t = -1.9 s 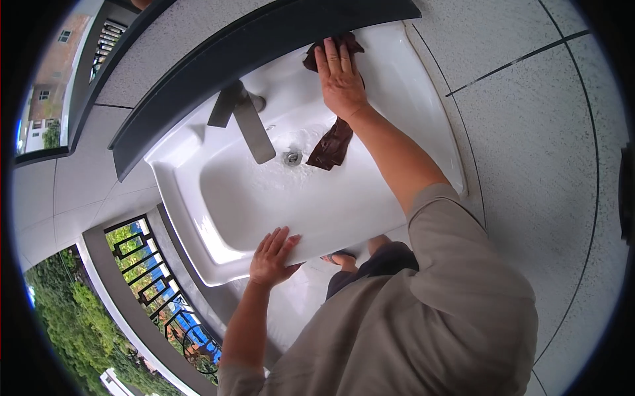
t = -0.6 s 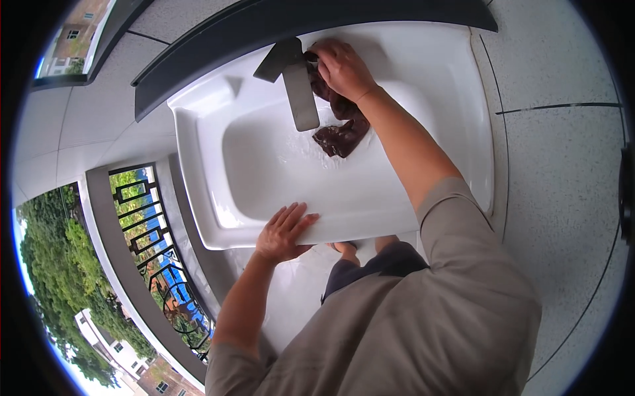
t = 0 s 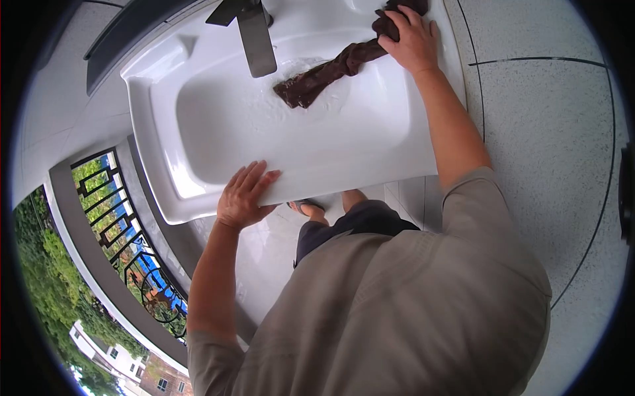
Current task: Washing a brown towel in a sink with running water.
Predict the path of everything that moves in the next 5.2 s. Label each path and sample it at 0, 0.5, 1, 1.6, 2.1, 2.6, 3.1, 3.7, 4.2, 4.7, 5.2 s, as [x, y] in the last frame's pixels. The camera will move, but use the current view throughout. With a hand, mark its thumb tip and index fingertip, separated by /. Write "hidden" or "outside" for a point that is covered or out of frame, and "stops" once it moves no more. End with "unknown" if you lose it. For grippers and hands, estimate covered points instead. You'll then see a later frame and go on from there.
brown towel: [347, 61] [387, 127] [306, 127] [244, 75] [329, 43] [337, 94] [245, 69] [325, 72] [309, 78] [305, 74] [302, 72]
left hand: [272, 201]/[277, 172] [275, 197]/[275, 168] [275, 236]/[266, 226] [319, 298]/[319, 297] [306, 295]/[306, 292] [309, 285]/[310, 282] [293, 291]/[291, 288] [304, 288]/[299, 285] [224, 208]/[218, 198] [238, 219]/[235, 213] [247, 171]/[243, 158]
right hand: [384, 34]/[388, 12] [425, 153]/[431, 133] [297, 160]/[312, 140] [243, 92]/[239, 58] [333, 65]/[342, 42] [329, 102]/[336, 101] [249, 88]/[248, 60] [311, 61]/[319, 55] [308, 49]/[304, 49] [282, 45]/[290, 46] [306, 42]/[311, 43]

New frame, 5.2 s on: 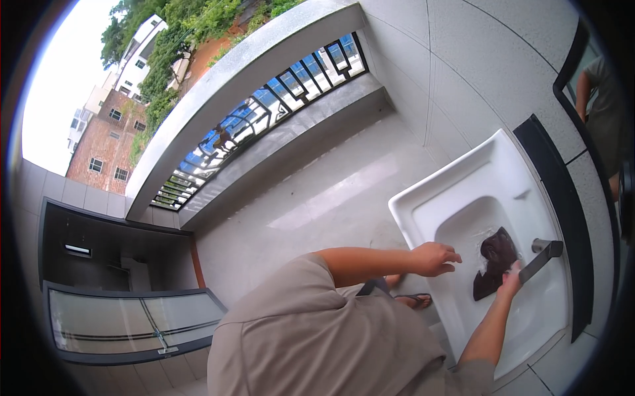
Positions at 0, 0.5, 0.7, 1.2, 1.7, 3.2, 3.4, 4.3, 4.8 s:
brown towel: [495, 261] [492, 277] [482, 286] [477, 274] [481, 278] [526, 298] [526, 292] [495, 280] [477, 265]
left hand: [450, 269]/[457, 262] [496, 266]/[487, 272] [487, 283]/[477, 276] [487, 263]/[489, 254] [484, 268]/[477, 269] [516, 233]/[525, 206] [519, 227]/[527, 203] [465, 256]/[483, 248] [484, 244]/[487, 239]
right hand: [518, 259]/[515, 259] [486, 288]/[494, 276] [480, 299]/[481, 293] [471, 281]/[479, 278] [501, 280]/[490, 270] [555, 330]/[560, 319] [556, 330]/[563, 320] [505, 315]/[508, 308] [493, 271]/[500, 275]

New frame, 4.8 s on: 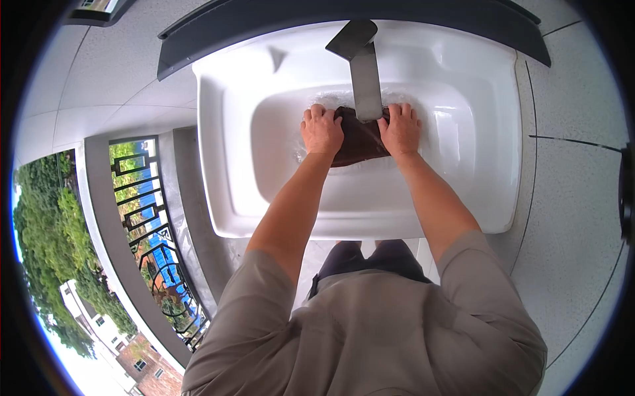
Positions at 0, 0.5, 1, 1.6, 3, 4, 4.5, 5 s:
brown towel: [359, 139] [353, 130] [332, 142] [361, 156] [358, 141] [352, 119] [340, 137] [365, 162]
left hand: [338, 120]/[335, 112] [319, 105]/[319, 99] [318, 125]/[334, 118] [331, 150]/[326, 150] [337, 131]/[349, 129] [323, 114]/[328, 106] [346, 123]/[363, 116] [347, 165]/[326, 154]
right hand: [381, 119]/[392, 112] [383, 108]/[383, 104] [306, 168]/[310, 152] [381, 129]/[404, 128] [344, 132]/[356, 128] [381, 103]/[382, 91] [318, 151]/[325, 137] [389, 139]/[405, 135]

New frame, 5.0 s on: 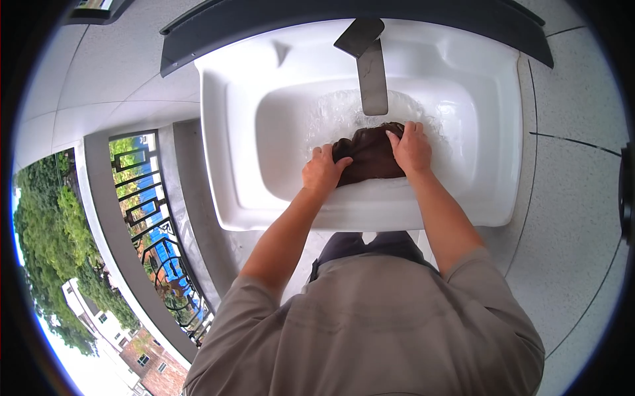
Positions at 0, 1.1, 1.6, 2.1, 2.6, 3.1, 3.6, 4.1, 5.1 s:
brown towel: [368, 155] [335, 141] [368, 135] [374, 84] [374, 125] [372, 99] [352, 95] [367, 97] [359, 95]
left hand: [351, 159]/[330, 148] [342, 125]/[348, 122] [339, 117]/[340, 105] [360, 53]/[350, 56] [368, 105]/[357, 103] [359, 78]/[346, 71] [327, 83]/[311, 73] [366, 82]/[339, 67] [346, 77]/[324, 66]
right hand: [392, 134]/[408, 130] [324, 131]/[335, 127] [389, 115]/[403, 109] [378, 51]/[389, 56] [383, 102]/[396, 111] [378, 71]/[396, 69] [348, 55]/[396, 38] [355, 45]/[374, 47] [355, 42]/[375, 42]

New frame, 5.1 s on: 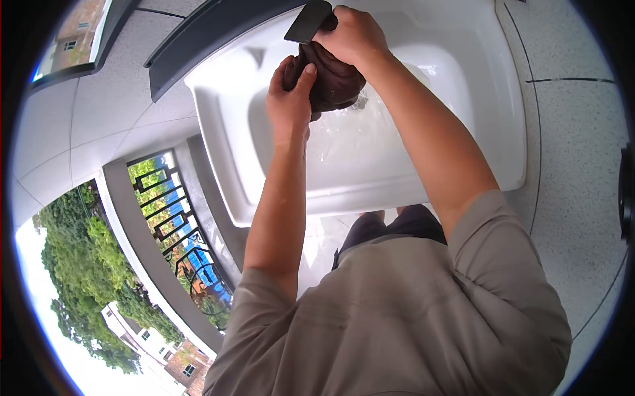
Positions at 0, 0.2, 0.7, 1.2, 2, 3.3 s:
brown towel: [331, 79] [329, 70] [337, 68] [328, 71] [330, 76] [313, 74]
left hand: [311, 66]/[293, 61] [305, 53]/[289, 47] [305, 36]/[306, 33] [296, 19]/[315, 20] [303, 32]/[316, 37] [279, 39]/[280, 34]
right hand: [314, 31]/[336, 25] [330, 31]/[341, 29] [332, 31]/[347, 26] [308, 34]/[335, 25] [312, 34]/[336, 30] [304, 36]/[325, 27]

